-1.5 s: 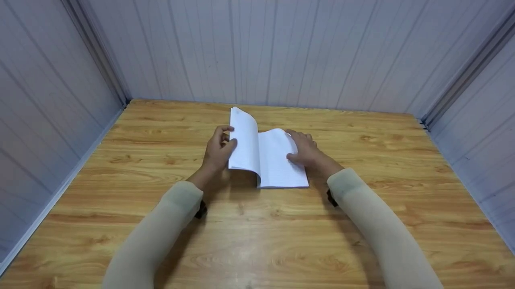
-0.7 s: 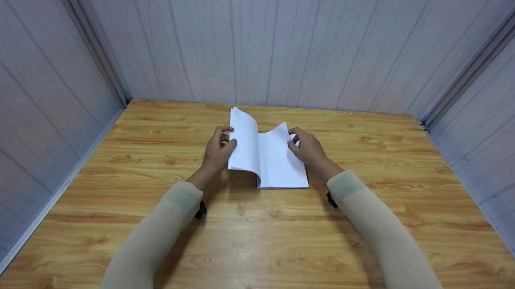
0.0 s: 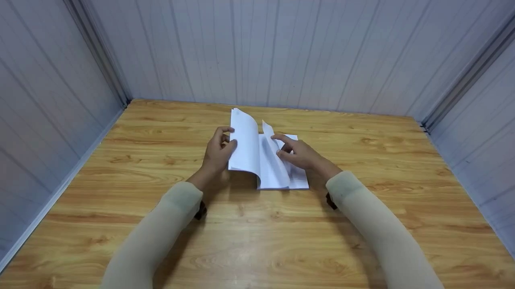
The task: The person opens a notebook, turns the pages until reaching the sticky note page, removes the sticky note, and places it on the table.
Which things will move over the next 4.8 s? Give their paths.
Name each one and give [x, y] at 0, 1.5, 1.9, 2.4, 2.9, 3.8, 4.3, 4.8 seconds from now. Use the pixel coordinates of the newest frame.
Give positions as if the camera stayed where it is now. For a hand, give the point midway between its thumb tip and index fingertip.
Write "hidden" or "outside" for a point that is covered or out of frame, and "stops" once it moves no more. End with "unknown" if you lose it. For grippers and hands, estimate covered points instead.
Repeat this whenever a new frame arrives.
right hand: [271, 143] [248, 149] [261, 149] [283, 143] stops

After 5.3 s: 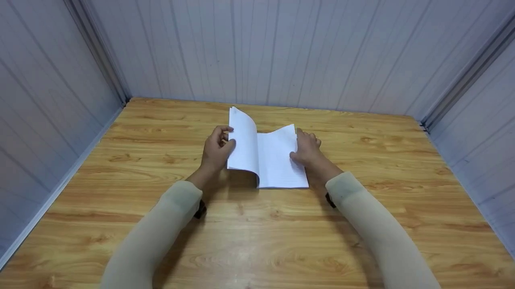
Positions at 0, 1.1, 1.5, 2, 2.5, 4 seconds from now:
right hand: [291, 140] [268, 150] [264, 156] [266, 154] [286, 146] [288, 150]

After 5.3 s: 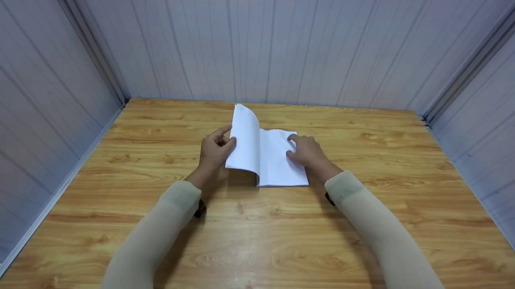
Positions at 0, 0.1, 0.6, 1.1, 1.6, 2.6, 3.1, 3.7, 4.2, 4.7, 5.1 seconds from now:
right hand: [286, 144] [286, 143] [286, 137] [272, 139] [264, 146] [262, 150] [278, 140] [287, 142] stops

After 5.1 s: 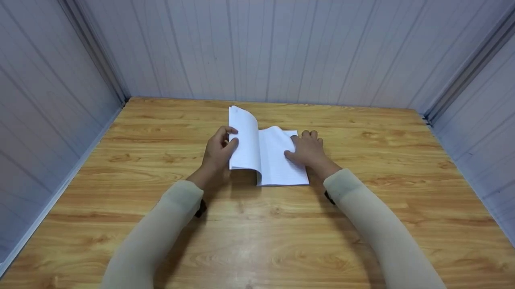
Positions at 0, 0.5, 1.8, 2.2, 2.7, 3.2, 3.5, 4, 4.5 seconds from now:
right hand: [286, 143] [284, 140] [283, 137] [274, 143] [263, 146] [262, 151] [263, 150] [276, 147] [283, 143]

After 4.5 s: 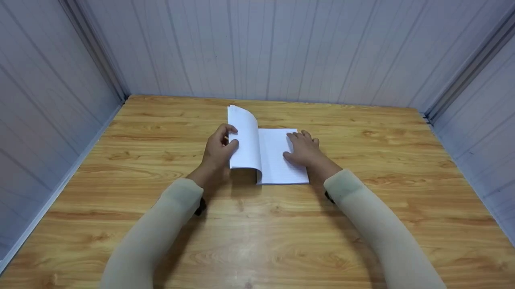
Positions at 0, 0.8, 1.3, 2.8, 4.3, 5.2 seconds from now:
right hand: [283, 141] [284, 142] [282, 140] [292, 128] [268, 142] [263, 146]

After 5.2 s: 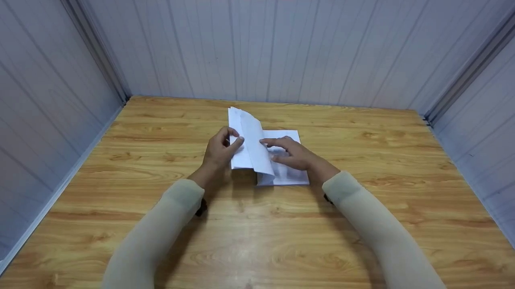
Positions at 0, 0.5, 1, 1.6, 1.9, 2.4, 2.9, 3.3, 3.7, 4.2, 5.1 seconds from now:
right hand: [263, 148] [263, 149] [263, 147] [284, 138] [287, 141] [286, 143] stops

